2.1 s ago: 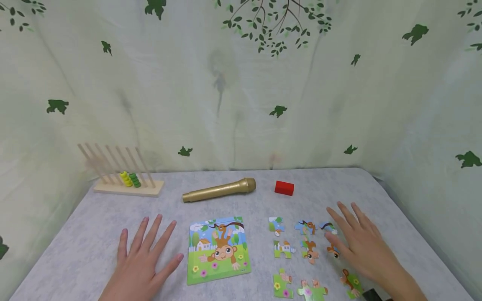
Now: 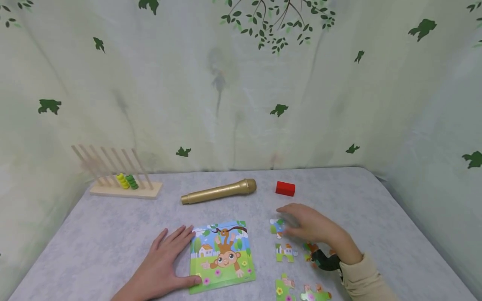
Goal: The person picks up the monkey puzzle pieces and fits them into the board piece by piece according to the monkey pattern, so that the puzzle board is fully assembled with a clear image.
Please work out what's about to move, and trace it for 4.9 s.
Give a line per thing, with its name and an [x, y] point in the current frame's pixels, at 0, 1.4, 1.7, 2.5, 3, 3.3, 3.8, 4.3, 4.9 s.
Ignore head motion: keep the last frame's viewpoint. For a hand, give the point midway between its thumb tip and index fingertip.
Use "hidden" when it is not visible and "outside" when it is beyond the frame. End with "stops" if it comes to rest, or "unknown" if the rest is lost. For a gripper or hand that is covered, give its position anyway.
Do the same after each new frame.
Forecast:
monkey puzzle board: [221, 255] [232, 266] stops
corner puzzle piece with cloud and tree: [278, 227] [278, 227] [277, 226] [272, 223] [265, 227] [261, 228] [251, 227] [244, 230] [226, 239]
left hand: [193, 253] [197, 268] stops
right hand: [273, 222] [273, 228] [274, 226] [268, 225] [263, 227] [258, 229] [247, 228] [241, 231] [222, 239]

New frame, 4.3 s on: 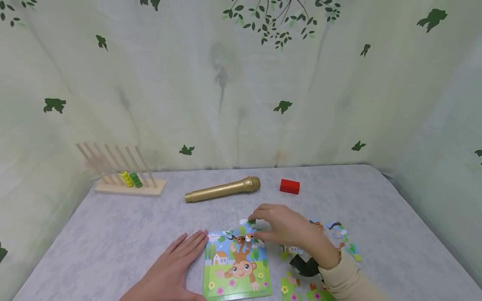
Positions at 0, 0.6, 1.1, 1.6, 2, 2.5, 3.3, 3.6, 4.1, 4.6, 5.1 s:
corner puzzle piece with cloud and tree: [248, 228] [230, 237] [222, 241] [218, 243] stops
right hand: [244, 229] [226, 237] [219, 245] [214, 248] [213, 248] [215, 248] [216, 243] [219, 241] [230, 241] [243, 244] [256, 240]

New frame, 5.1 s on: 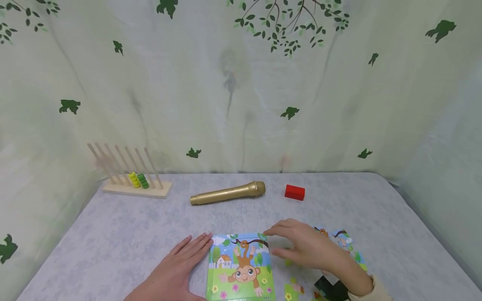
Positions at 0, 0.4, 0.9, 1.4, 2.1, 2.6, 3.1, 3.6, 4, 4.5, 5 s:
puzzle piece with monkey tail on branch: [320, 232] [320, 232] [320, 232] [320, 232] [320, 232] [318, 233] [319, 233] [316, 232] [314, 229] [306, 228] [298, 230]
right hand: [261, 244] [275, 233] [288, 227] [298, 224] [307, 231] [309, 237] [308, 237] [307, 235] [304, 231] [298, 228] [289, 231]

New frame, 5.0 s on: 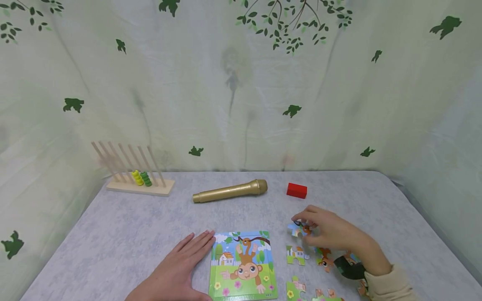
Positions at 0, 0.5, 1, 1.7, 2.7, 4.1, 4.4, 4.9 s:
puzzle piece with monkey tail on branch: [300, 228] [290, 229] [277, 227] [266, 226] [245, 238] stops
right hand: [291, 229] [280, 231] [269, 228] [257, 227] [239, 239] [233, 247] stops

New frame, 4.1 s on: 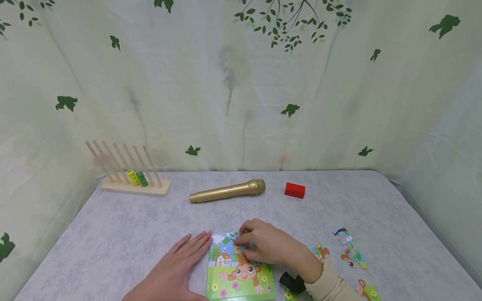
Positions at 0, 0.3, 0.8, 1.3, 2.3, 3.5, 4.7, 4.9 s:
right hand: [231, 248] [230, 248] [231, 247] [234, 245] [258, 245] [288, 233] [314, 222] [317, 224]

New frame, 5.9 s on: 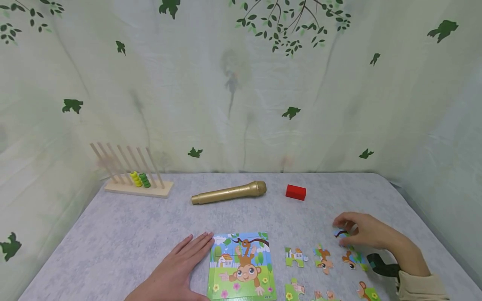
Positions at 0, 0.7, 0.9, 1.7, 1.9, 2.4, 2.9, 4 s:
corner puzzle piece with branch and sky: [343, 237] [344, 237] [343, 236] [336, 231] [334, 231] [329, 227] [322, 226] [306, 228]
right hand: [329, 235] [330, 238] [330, 239] [324, 235] [321, 233] [317, 230] [310, 229] [292, 231]

